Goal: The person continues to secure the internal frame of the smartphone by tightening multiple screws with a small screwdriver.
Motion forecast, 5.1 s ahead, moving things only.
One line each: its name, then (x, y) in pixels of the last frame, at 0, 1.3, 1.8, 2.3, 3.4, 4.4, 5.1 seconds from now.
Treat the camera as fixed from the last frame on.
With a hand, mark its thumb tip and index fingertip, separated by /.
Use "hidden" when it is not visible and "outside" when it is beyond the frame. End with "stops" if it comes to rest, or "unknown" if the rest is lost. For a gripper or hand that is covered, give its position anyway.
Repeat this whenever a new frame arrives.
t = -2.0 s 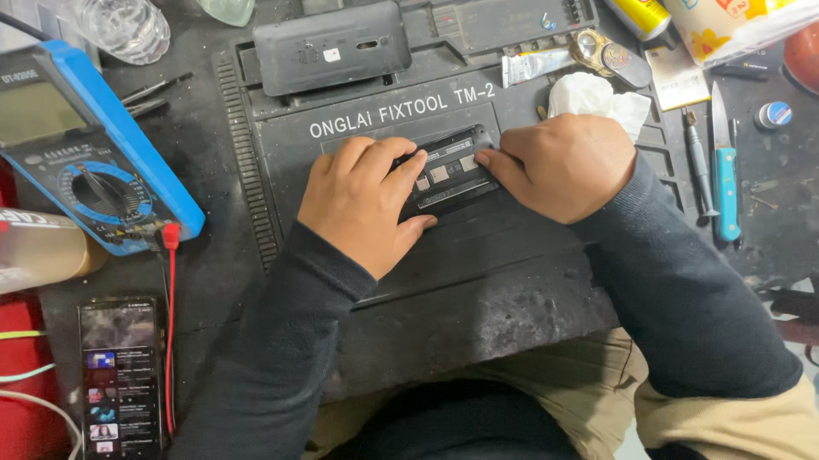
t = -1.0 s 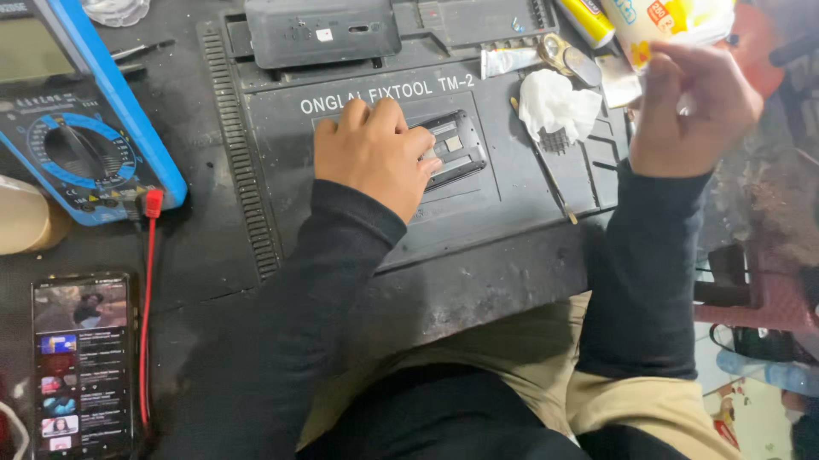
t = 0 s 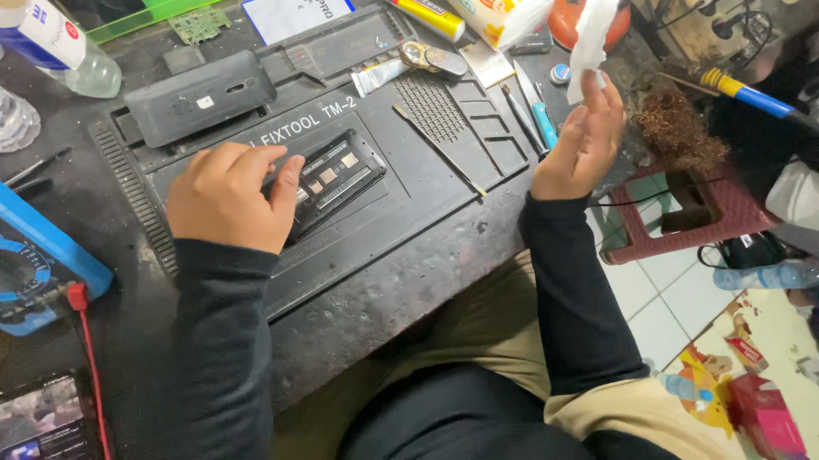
black smartphone with exposed internal frame: (325, 179) (308, 169) stops
gray precision screwdriver: (523, 120) (356, 66) (360, 55) (364, 50) (351, 74) (337, 94) (340, 87)
crumpled white tissue: (590, 45) (368, 73) stops
left hand: (290, 157)/(281, 157) (181, 131)/(162, 92) (188, 123)/(179, 97) (184, 112)/(178, 110) (289, 127)/(289, 134) (287, 135)/(285, 140) (293, 135)/(275, 117)
right hand: (583, 113)/(591, 74) (344, 74)/(344, 71) (355, 52)/(355, 50) (355, 48)/(355, 42) (335, 104)/(377, 4) (328, 119)/(356, 45) (327, 108)/(359, 23)

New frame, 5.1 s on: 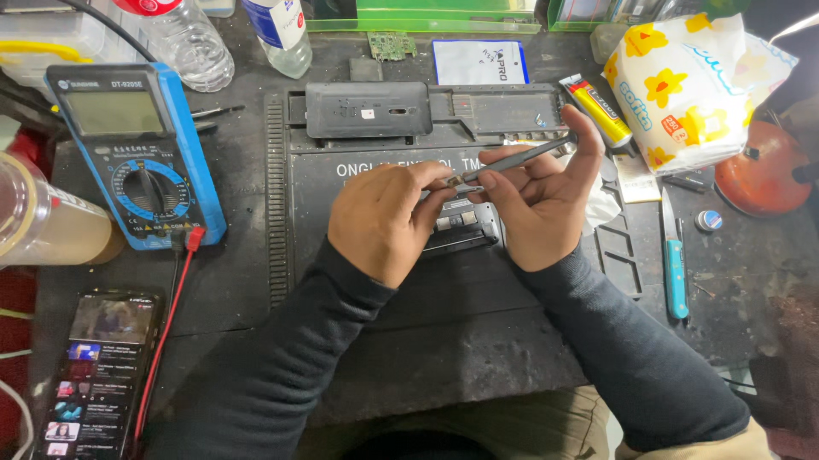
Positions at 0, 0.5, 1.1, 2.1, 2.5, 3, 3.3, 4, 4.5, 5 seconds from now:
black smartphone with exposed internal frame: (450, 225) (450, 225) (435, 230) (443, 224) (441, 225) stops
gray precision screwdriver: (509, 161) (514, 158) (531, 143) (470, 170) (470, 175) (469, 178) (460, 185) (455, 189) (452, 190) (445, 194)
left hand: (448, 188)/(445, 169) (463, 204)/(439, 158) (393, 282)/(365, 210) (408, 262)/(384, 197) (397, 252)/(396, 190) (421, 245)/(411, 198) (424, 254)/(409, 205) stops
right hand: (486, 174)/(560, 116) (490, 172)/(568, 111) (521, 150)/(574, 101) (455, 183)/(501, 114) (458, 190)/(500, 124) (458, 190)/(502, 123) (451, 199)/(482, 134) (444, 205)/(469, 145) (442, 203)/(463, 150) (449, 206)/(457, 155)

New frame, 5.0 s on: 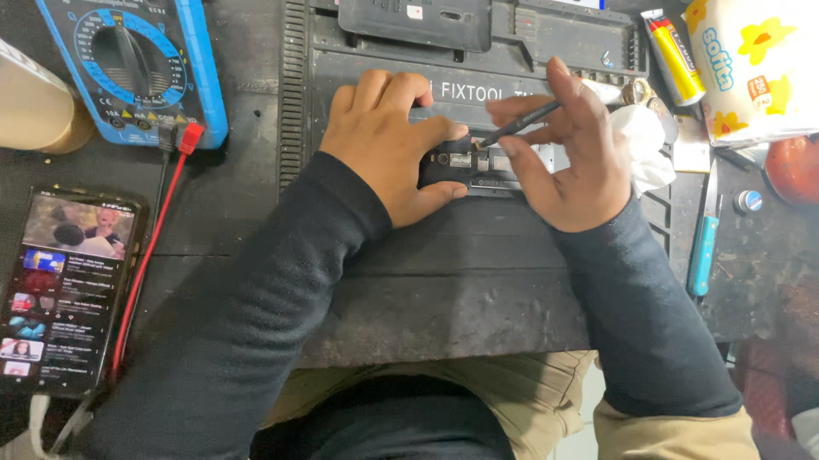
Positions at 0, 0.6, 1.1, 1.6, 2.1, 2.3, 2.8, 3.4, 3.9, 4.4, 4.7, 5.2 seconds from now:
black smartphone with exposed internal frame: (484, 164) (488, 167) (486, 167) (487, 167) (485, 166) (485, 167) (485, 169) (486, 168) (495, 160) (455, 87) (429, 87) (423, 91)
gray precision screwdriver: (520, 123) (494, 138) (490, 139) (502, 130) (489, 139) (482, 142) (492, 140) (480, 151) (537, 99) (566, 30) (637, 40) hidden
left hand: (462, 194)/(456, 134) (461, 193)/(456, 136) (462, 193)/(455, 137) (458, 191)/(453, 138) (461, 192)/(454, 138) (461, 193)/(454, 140) (461, 192)/(454, 140) (460, 205)/(435, 131) (463, 200)/(448, 117) (447, 65)/(497, 36) (409, 39)/(472, 40) (404, 40)/(438, 33)
right hand: (514, 139)/(558, 70) (493, 132)/(529, 109) (498, 121)/(563, 117) (527, 129)/(536, 112) (495, 141)/(528, 116) (488, 135)/(546, 124) (500, 152)/(521, 119) (482, 144)/(525, 124) (512, 171)/(574, 144) (482, 129)/(543, 110) (684, 65)/(581, 92) outside

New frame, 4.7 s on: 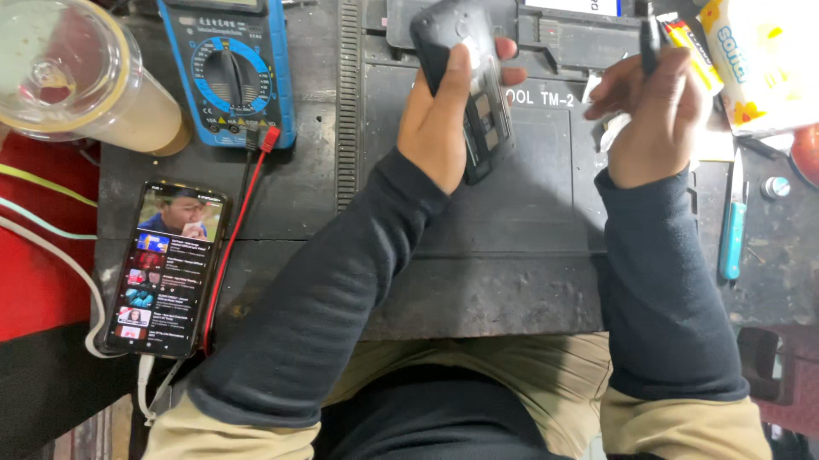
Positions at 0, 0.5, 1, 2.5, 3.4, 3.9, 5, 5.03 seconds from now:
black smartphone with exposed internal frame: (471, 89) (462, 95) (475, 98) (495, 116) (456, 55) (461, 59) (474, 53) (479, 51)
gray precision screwdriver: (649, 41) hidden hidden hidden hidden hidden (291, 290) (358, 259)
left hand: (457, 51)/(506, 50) (448, 53)/(474, 46) (465, 55)/(487, 44) (477, 68)/(503, 64) (461, 43)/(485, 42) (460, 44)/(491, 45) (476, 41)/(500, 39) (475, 35)/(504, 39)
right hand: (691, 59)/(602, 89) outside outside (432, 359)/(446, 392) (228, 309)/(155, 323) (225, 296)/(171, 278) (239, 284)/(213, 286) (288, 252)/(292, 216)

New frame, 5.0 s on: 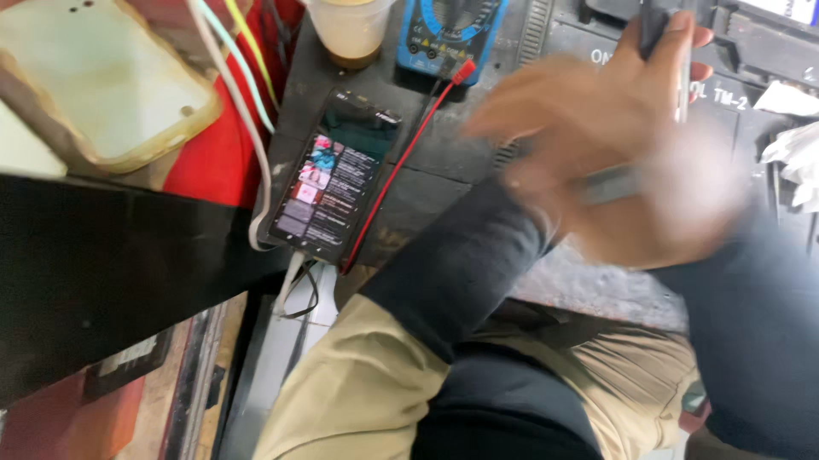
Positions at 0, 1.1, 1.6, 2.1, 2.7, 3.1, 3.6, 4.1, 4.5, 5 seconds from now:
black smartphone with exposed internal frame: (665, 33) (583, 61) (579, 66) (601, 82) (644, 140) (648, 147) (651, 145) (648, 145) (648, 147) (663, 125)
gray precision screwdriver: (609, 187) outside outside outside outside outside outside outside outside outside
left hand: (674, 15)/(694, 27) (588, 2)/outside (581, 10)/(523, 1) (609, 22)/outside (668, 84)/(668, 58) (670, 92)/(668, 66) (676, 92)/(671, 66) (675, 93)/(668, 66) (674, 93)/(668, 65) (691, 52)/(674, 44)
right hand: (546, 165)/(522, 139) outside outside outside outside outside outside outside outside outside

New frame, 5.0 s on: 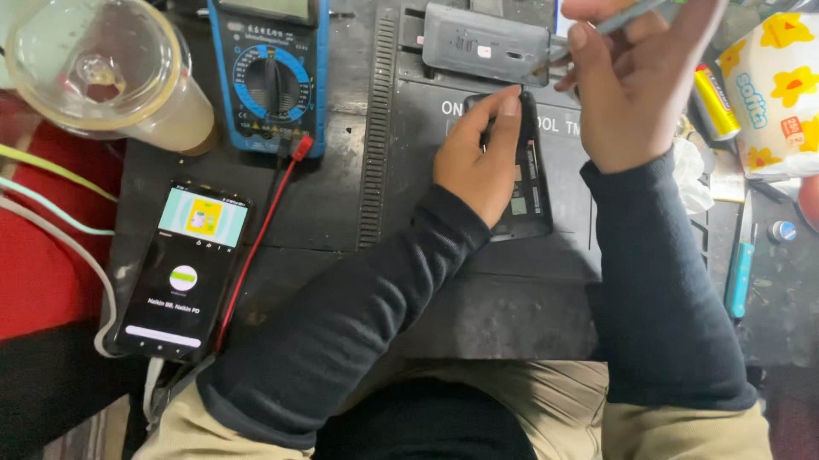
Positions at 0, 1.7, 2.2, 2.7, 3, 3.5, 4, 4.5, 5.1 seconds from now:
black smartphone with exposed internal frame: (520, 166) (522, 185) (524, 174) stops
gray precision screwdriver: (612, 24) (597, 153) (271, 273) (343, 256) (731, 96) (688, 151) (672, 160) (663, 158) (661, 153)
left hand: (512, 107)/(516, 89) (519, 152)/(506, 159) (559, 158)/(537, 159) (567, 160)/(538, 161) (562, 157)/(533, 160) (573, 160)/(540, 166) (562, 168)/(546, 169) (558, 165)/(543, 166) (561, 164)/(548, 161)
right hand: (578, 30)/outside (575, 141)/(568, 116) (300, 255)/(220, 235) (358, 253)/(278, 199) (721, 83)/(664, 82) (634, 142)/outside (604, 160)/(751, 142) (603, 162)/(742, 139) (616, 163)/(761, 128)

